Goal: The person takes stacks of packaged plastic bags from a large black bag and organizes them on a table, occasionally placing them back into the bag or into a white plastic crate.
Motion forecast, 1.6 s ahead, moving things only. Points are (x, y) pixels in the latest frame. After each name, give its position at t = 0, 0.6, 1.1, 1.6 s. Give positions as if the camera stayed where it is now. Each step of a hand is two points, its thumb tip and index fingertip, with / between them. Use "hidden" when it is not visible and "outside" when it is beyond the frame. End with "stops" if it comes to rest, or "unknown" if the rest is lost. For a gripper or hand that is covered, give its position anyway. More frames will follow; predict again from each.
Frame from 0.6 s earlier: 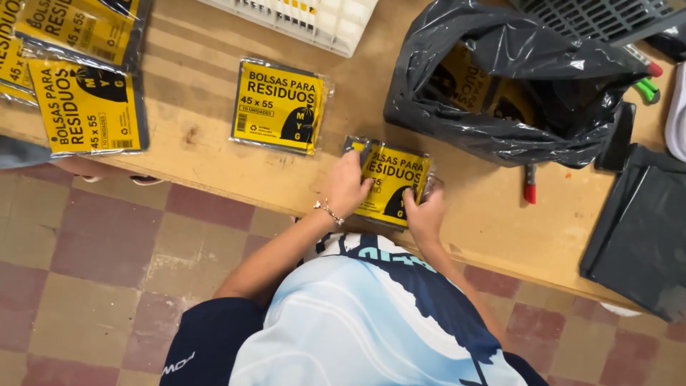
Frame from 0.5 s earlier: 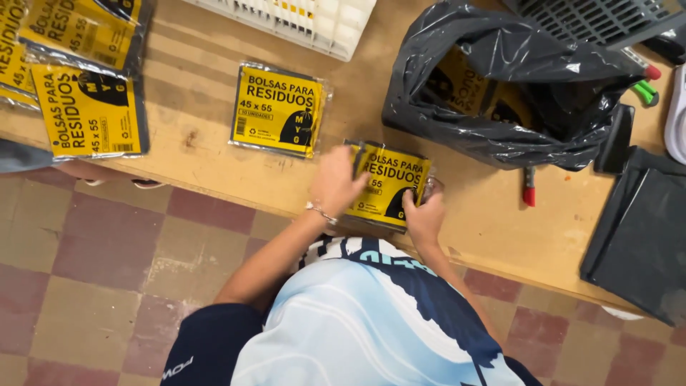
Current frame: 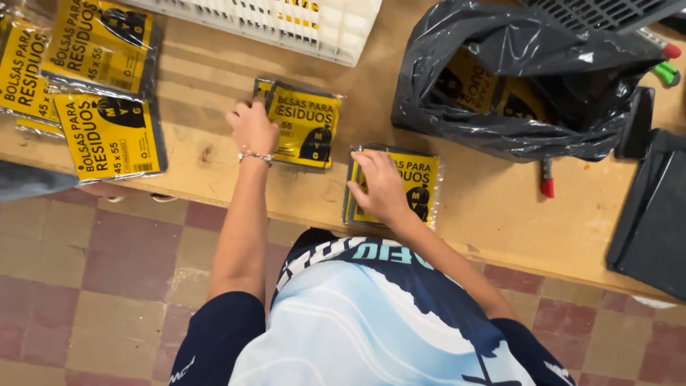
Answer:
stack of yellow trash bag packs: (299, 124) (341, 128) (398, 187) (405, 186)
left hand: (273, 121)/(258, 106) (312, 141)/(299, 132) (371, 182)/(351, 169) (373, 179)/(363, 160)
right hand: (353, 179)/(355, 152) (374, 159)/(401, 122) (413, 191)/(443, 175) (414, 193)/(433, 181)

